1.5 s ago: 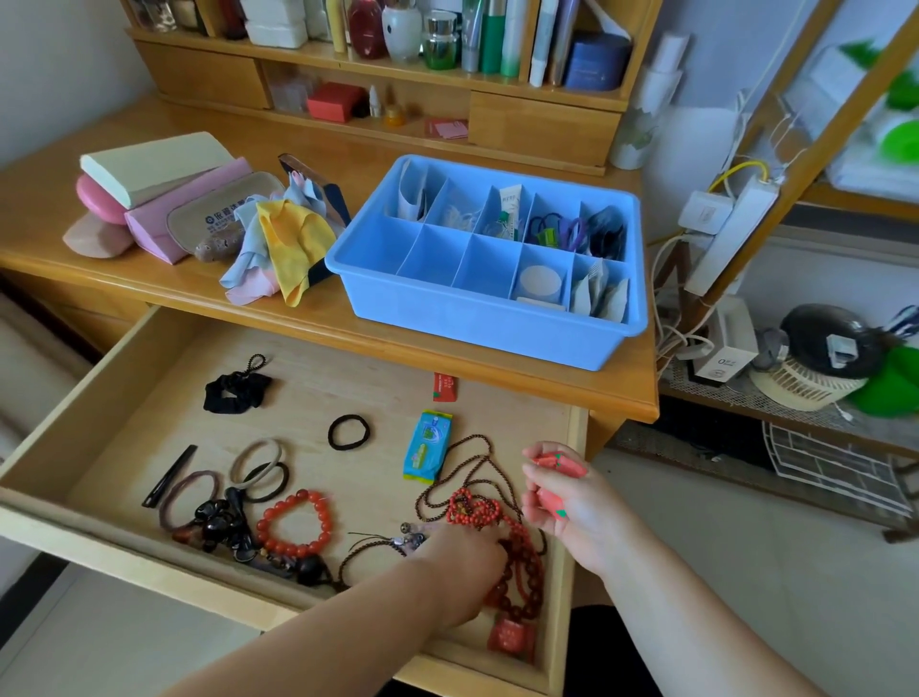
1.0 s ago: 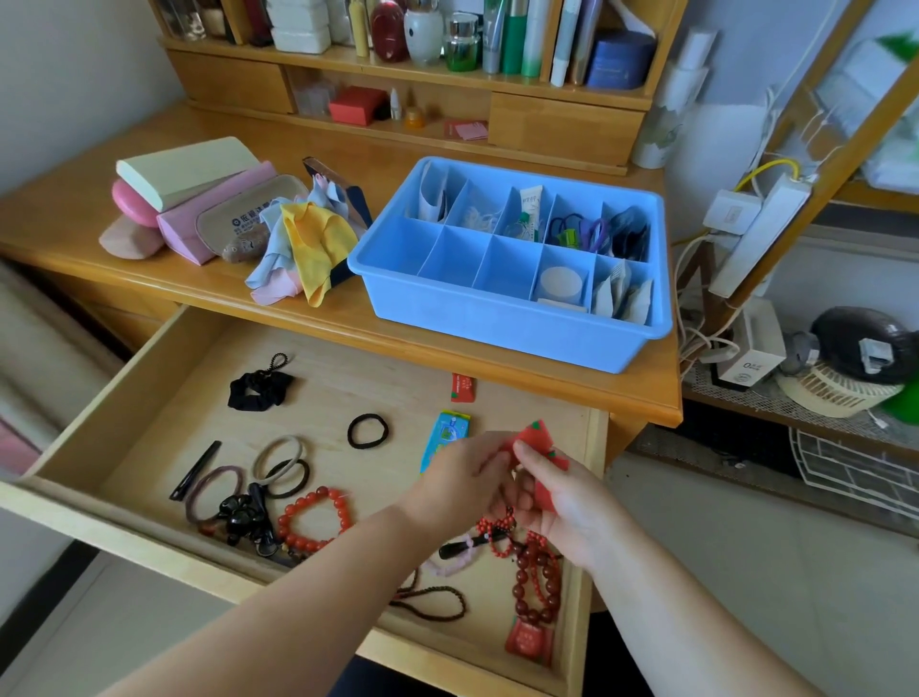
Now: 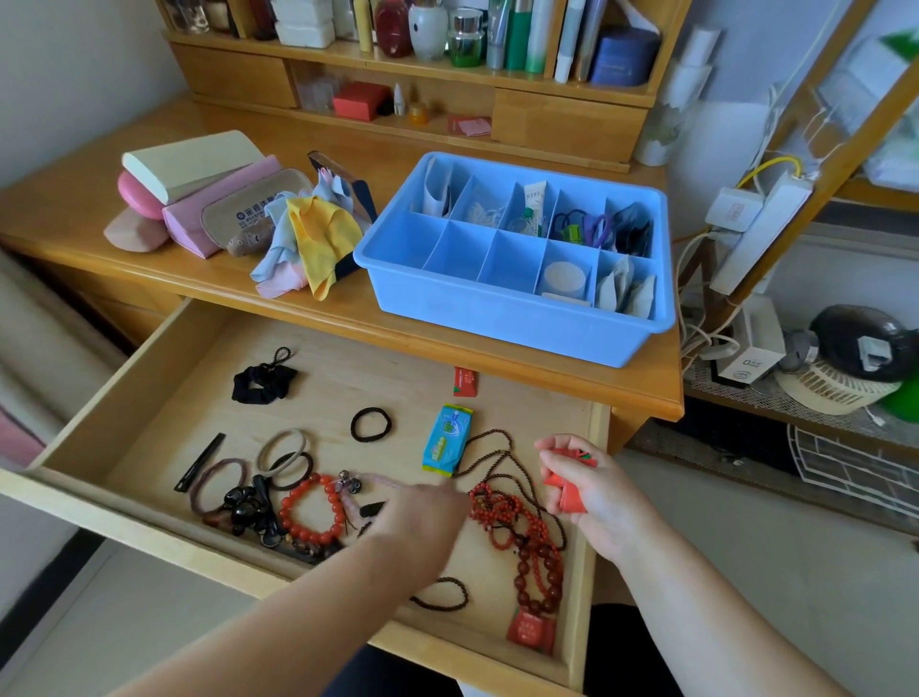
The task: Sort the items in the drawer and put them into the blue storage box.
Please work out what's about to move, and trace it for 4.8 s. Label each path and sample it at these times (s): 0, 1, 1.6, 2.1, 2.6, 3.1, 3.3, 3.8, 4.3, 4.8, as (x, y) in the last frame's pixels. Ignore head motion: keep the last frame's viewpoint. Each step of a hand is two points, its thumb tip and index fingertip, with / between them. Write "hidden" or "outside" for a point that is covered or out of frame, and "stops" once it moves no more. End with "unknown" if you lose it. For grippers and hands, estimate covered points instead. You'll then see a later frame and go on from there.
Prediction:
bunch of red sachets: (570, 481) (547, 490) (522, 417) (607, 198) (608, 220) (593, 220) (623, 203) (617, 242) (600, 200) (625, 231)
red sachet: (533, 629) (469, 533) (477, 419) hidden hidden hidden hidden hidden hidden hidden
pale pink charm bracelet: (362, 497) (353, 474) stops
left hand: (435, 525)/(452, 507) (468, 535)/(476, 489) (488, 411)/(489, 399) (484, 254)/(490, 254) (488, 249)/(496, 247) (579, 212)/(577, 214) (551, 210)/(545, 207) (566, 220)/(574, 228) (565, 184)/(573, 179) (576, 266)/(583, 273)
right hand: (535, 459)/(535, 453) (517, 480)/(512, 467) (485, 415)/(486, 413) (595, 197)/(596, 195) (565, 202)/(569, 213) (575, 177)/(566, 192) (611, 172)/(603, 199) (588, 232)/(584, 212) (578, 218)/(577, 224) (613, 219)/(607, 219)

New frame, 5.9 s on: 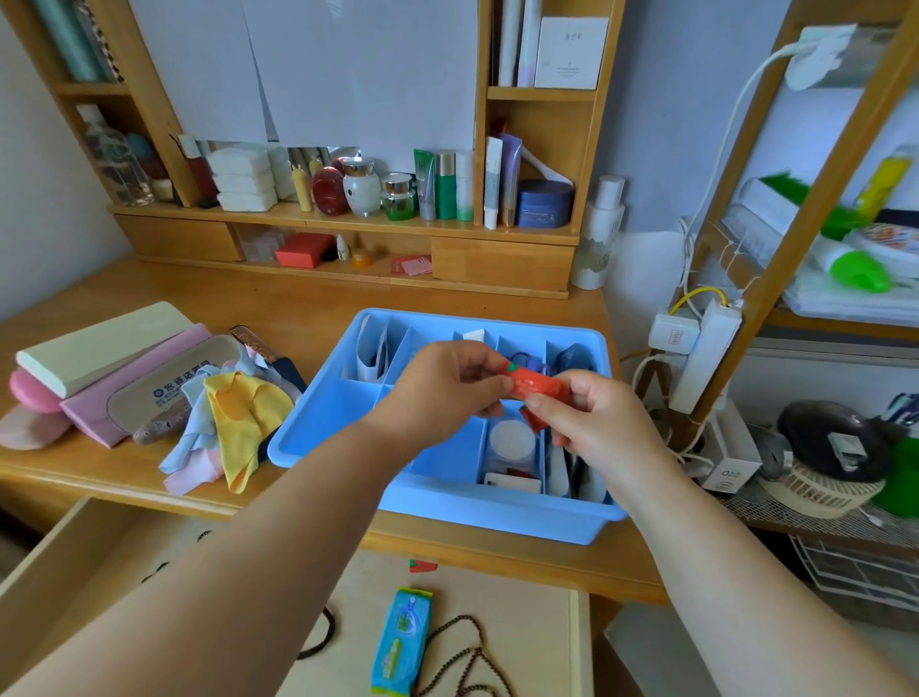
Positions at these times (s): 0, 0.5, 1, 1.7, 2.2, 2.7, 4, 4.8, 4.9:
bunch of red sachets: (537, 391) (541, 402) (497, 469) (539, 422) (522, 448) (506, 471) stops
red sachet: (422, 565) (422, 565) (422, 565) (422, 565) (422, 565) (422, 565) hidden outside outside
small translucent pink case: hidden hidden hidden hidden hidden hidden (393, 550) (395, 496) (395, 486)
left hand: (506, 382)/(514, 381) (490, 438)/(493, 448) (471, 418)/(488, 426) (518, 408)/(521, 416) (504, 449)/(499, 456) (363, 585)/(369, 591) (179, 662)/(200, 641) (356, 660)/(386, 624) (349, 666)/(372, 631)
right hand: (526, 394)/(527, 398) (536, 394)/(535, 389) (522, 452)/(514, 474) (532, 324)/(494, 359) (537, 389)/(535, 432) (453, 635)/(463, 650) (404, 557)/(386, 565) (467, 694)/(453, 652) outside/(466, 653)

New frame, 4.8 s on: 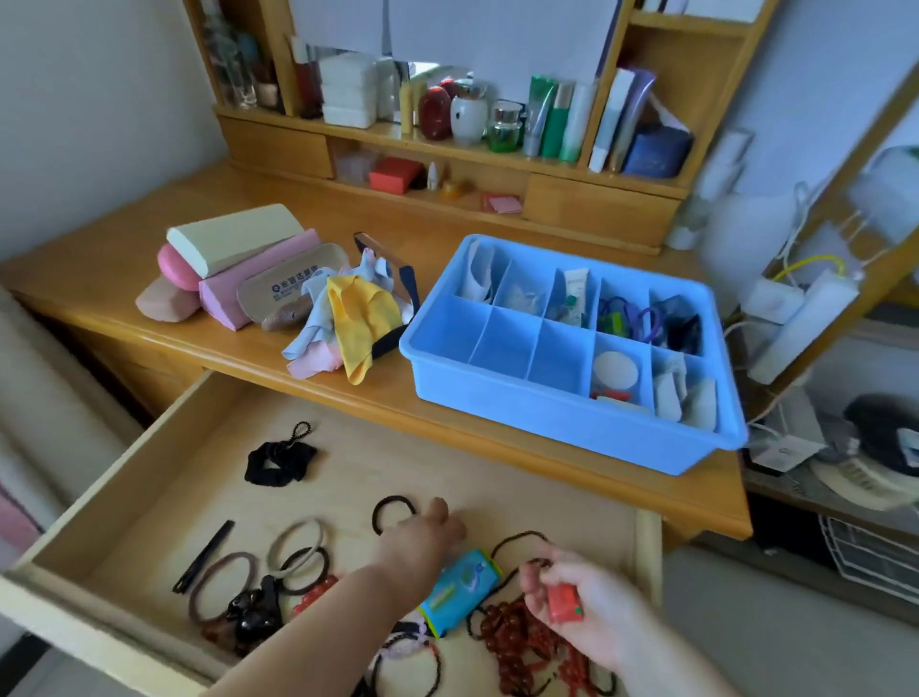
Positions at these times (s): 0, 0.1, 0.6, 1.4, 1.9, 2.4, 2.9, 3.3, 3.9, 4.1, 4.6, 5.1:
red sachet: (564, 602) (577, 609) (635, 465) (645, 402) (651, 368) (612, 399) hidden hidden hidden hidden hidden hidden
blue wipes packet: (459, 592) (459, 592) (459, 592) (459, 592) (459, 592) (459, 592) (459, 592) (459, 592) (473, 581) (466, 584) (595, 443) (608, 360)
black bear keychain: (254, 611) (254, 611) (254, 611) (254, 611) (254, 611) (254, 611) (254, 611) (270, 638) (321, 547) stops
tangle of red and brown bead strings: (526, 644) (526, 644) (526, 644) (526, 644) (526, 644) (526, 644) (506, 655) (549, 654) (518, 687) stops
small translucent pink case: (501, 408) (507, 398) (543, 332) hidden hidden hidden hidden hidden hidden hidden hidden hidden
left hand: (436, 549)/(460, 526) (430, 553)/(448, 530) (542, 357)/(562, 315) (702, 356)/(715, 361) (587, 324)/(599, 316) (512, 342)/(538, 329) (253, 584)/(259, 535) (305, 605)/(295, 588) (253, 530)/(272, 523) (292, 536)/(309, 534) (319, 551)/(331, 533) (325, 552)/(334, 536)
right hand: (542, 588)/(529, 554) (562, 605)/(538, 557) (602, 476)/(591, 452) (658, 389)/(682, 292) (643, 361)/(653, 361) (633, 360)/(618, 369) (481, 655)/(472, 566) (541, 589)/(538, 573) (492, 562)/(468, 530) (475, 578)/(459, 544) (584, 466)/(584, 423) (585, 381)/(594, 367)

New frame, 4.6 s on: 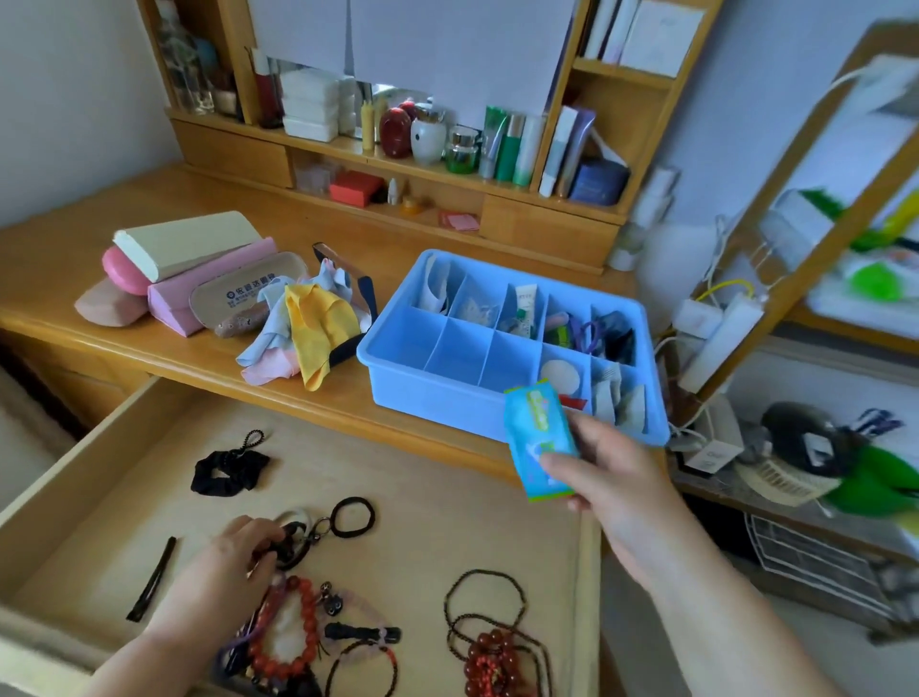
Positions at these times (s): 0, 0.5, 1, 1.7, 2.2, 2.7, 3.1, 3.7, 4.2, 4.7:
blue wipes packet: (540, 440) (556, 366) (564, 384) stops
black hair tie: (352, 516) (352, 516) (352, 516) (364, 525) (274, 498) (339, 461) (339, 461) (339, 461) (244, 500) (133, 545)
beige and black hair tie pair: (294, 535) (294, 535) (294, 535) (294, 535) (294, 535) (334, 510) (399, 480) (407, 362) stops
long black hair clip: (152, 578) (152, 578) (152, 578) (152, 578) (152, 578) (152, 578) (152, 578) (152, 578) (152, 578) (183, 554)
left hand: (271, 555)/(284, 537) (277, 556)/(288, 539) (272, 554)/(284, 536) (350, 546)/(362, 519) (288, 521)/(275, 511) (346, 486)/(340, 500) (371, 481)/(376, 480) (304, 496)/(316, 489) (289, 479)/(295, 475) (162, 568)/(159, 569)
right hand: (530, 460)/(530, 422) (534, 385)/(543, 373) (541, 394)/(541, 365) (443, 600)/(430, 581) (450, 607)/(437, 591) (398, 536)/(395, 494) (403, 482)/(401, 476) (401, 352)/(399, 328) (414, 547)/(399, 536) (418, 681)/(410, 633)

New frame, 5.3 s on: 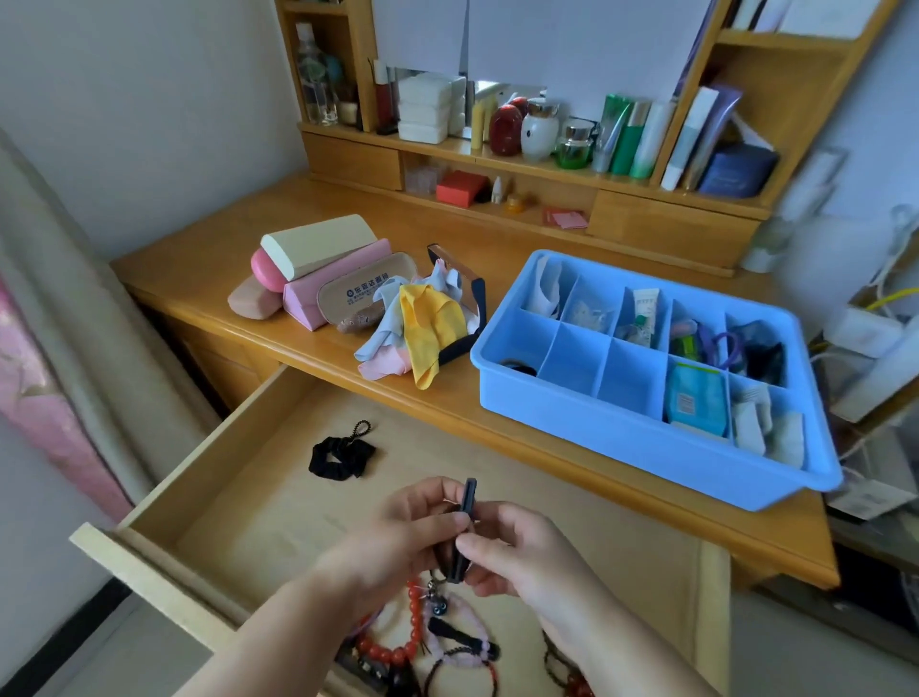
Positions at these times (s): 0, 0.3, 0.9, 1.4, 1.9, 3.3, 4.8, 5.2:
black hair tie: (451, 558) (465, 534) (509, 359) (509, 359) (509, 359) hidden hidden hidden
long black hair clip: (464, 529) (475, 496) (512, 360) hidden hidden hidden hidden hidden
black scrunchie: (342, 457) (342, 457) (342, 457) (361, 470) (465, 471) (521, 352) stops
mauve hair tie: (355, 603) (355, 603) (355, 603) (355, 603) (355, 603) (355, 603) (518, 347) (529, 369)
black bow hair clip: (462, 639) (462, 639) (462, 639) (462, 639) hidden (449, 633) (546, 402) hidden
short black hair clip: (356, 600) (356, 600) (356, 600) (356, 600) (356, 600) (356, 600) (499, 338) hidden
left hand: (474, 523)/(476, 514) (485, 496)/(481, 493) (359, 491)/(367, 479) (336, 477)/(358, 453) (465, 490)/(479, 421) (355, 511)/(352, 478) (504, 352)/(501, 322) (504, 309)/(514, 293)
right hand: (452, 538)/(451, 514) (467, 523)/(467, 516) (513, 337)/(539, 307) (506, 387)/(509, 370) (448, 481)/(445, 457) (455, 636)/(457, 619) (546, 379)/(558, 364) (547, 322)/(524, 325)

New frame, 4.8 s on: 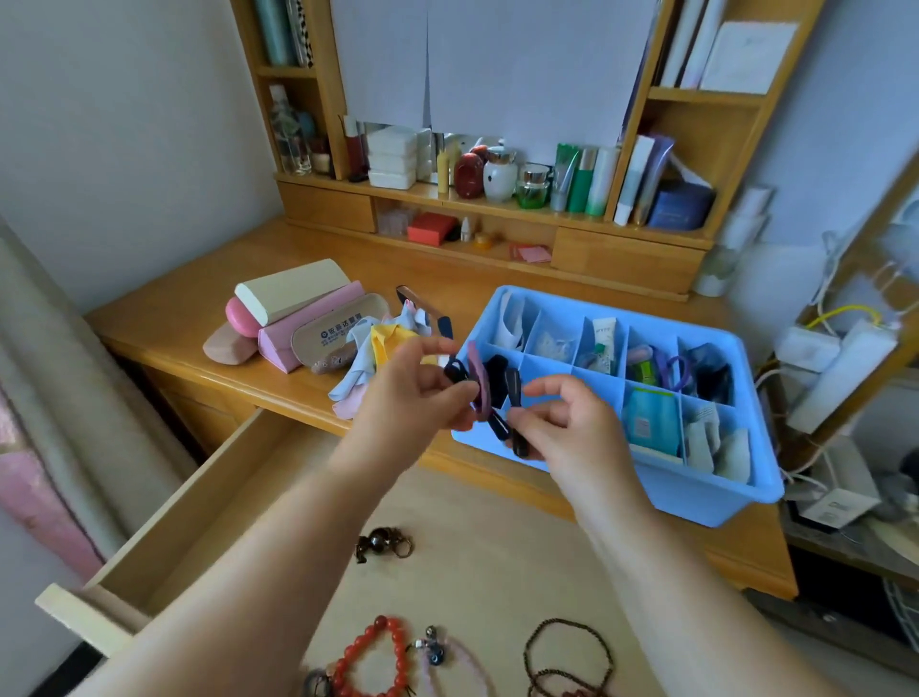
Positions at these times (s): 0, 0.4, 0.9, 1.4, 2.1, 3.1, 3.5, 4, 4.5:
mauve hair tie: (478, 382) (496, 400) hidden hidden hidden hidden hidden hidden hidden
orange bead bracelet: (370, 658) (370, 658) (370, 658) (393, 655) (395, 588) (308, 556) (237, 593) (264, 601) (264, 601)
pale pink charm bracelet: (449, 665) (449, 665) (449, 665) (470, 685) (501, 623) (323, 576) (312, 578) (296, 581) (296, 581)
grey-blue hair tie with charm: hidden hidden outside outside outside outside outside (381, 695) (493, 627)
dark cord necklace with black pendant: outside outside outside outside outside outside outside outside (468, 688)
left hand: (466, 388)/(462, 359) (470, 345)/(480, 328) (470, 389)/(476, 376) (393, 685)/(372, 675) (393, 573)/(402, 594) (322, 561)/(313, 581) (321, 563)/(333, 549) (375, 656)/(377, 655) (470, 593)/(477, 603)
right hand: (508, 410)/(517, 396) (510, 355)/(489, 359) (479, 413)/(485, 419) outside (511, 583)/(494, 623) outside (430, 676)/(439, 679) (501, 638)/(485, 637) (504, 585)/(495, 611)

